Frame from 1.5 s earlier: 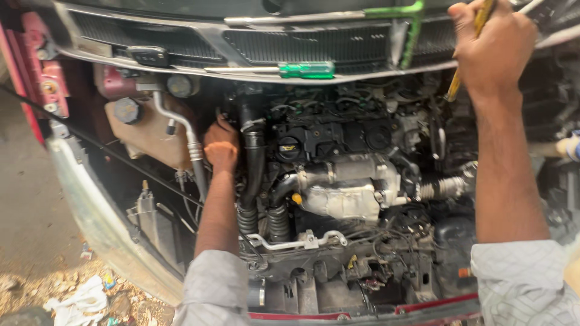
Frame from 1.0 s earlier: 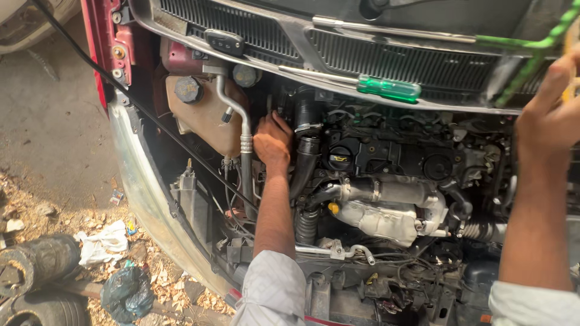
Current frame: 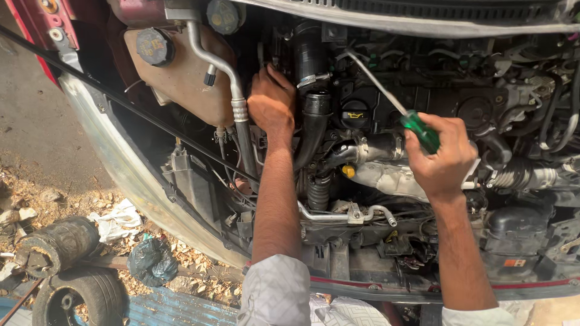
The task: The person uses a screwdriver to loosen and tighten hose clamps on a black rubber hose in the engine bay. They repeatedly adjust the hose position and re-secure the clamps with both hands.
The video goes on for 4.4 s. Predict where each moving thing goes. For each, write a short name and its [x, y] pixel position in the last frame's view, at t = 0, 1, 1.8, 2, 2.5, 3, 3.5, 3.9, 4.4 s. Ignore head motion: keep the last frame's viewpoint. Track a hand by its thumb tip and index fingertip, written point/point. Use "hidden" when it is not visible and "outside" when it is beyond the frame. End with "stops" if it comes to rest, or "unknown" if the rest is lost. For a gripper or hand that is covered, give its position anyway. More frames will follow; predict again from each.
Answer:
green-handled screwdriver: [405, 115] [375, 78] [383, 72] [375, 77] [382, 65] [387, 61] [402, 47] [380, 58] hidden
left hand: [268, 67]/[271, 74] [268, 66]/[269, 70] [265, 66]/[268, 72] [265, 65]/[268, 70] [270, 63]/[272, 69] [277, 60]/[274, 59] [276, 55]/[272, 59] [265, 58]/[266, 64] [265, 61]/[267, 70]
right hand: [409, 126]/[424, 117] [377, 91]/[390, 89] [382, 85]/[408, 96] [371, 89]/[396, 106] [384, 77]/[411, 88] [386, 72]/[423, 89] [399, 58]/[425, 52] [376, 71]/[407, 83] [413, 44]/[420, 18]

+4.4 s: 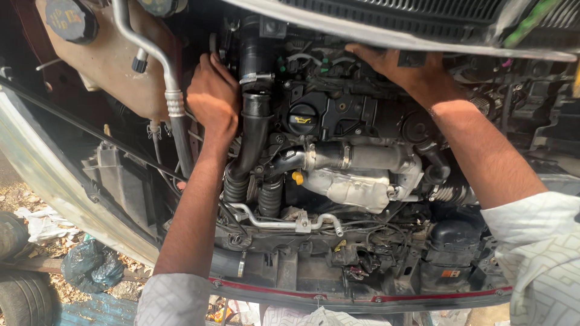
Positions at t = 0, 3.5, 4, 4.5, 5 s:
black rubber hose with metal clamp: [256, 58] [252, 64] [260, 64] [259, 48] [253, 41]
left hand: [212, 54]/[216, 64] [274, 114]/[259, 94] [259, 56]/[222, 54] [273, 61]/[248, 53] [266, 58]/[243, 45]

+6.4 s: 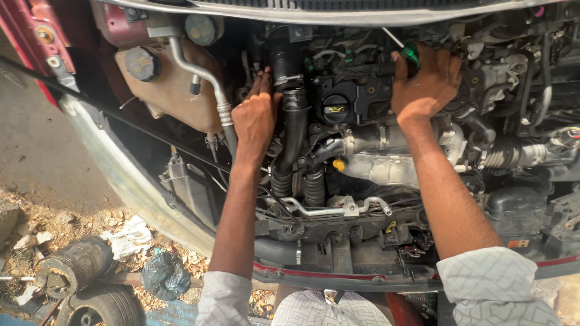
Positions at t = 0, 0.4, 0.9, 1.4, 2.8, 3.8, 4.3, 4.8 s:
black rubber hose with metal clamp: [286, 62] [286, 62] [286, 62] [286, 62] [286, 62] [286, 62] [286, 62] [289, 50]
left hand: [279, 93]/[265, 71] [283, 86]/[269, 72] [286, 91]/[270, 70] [316, 125]/[288, 113] [303, 173]/[301, 165] [298, 169]/[303, 162] [310, 171]/[299, 165] [312, 57]/[269, 53]

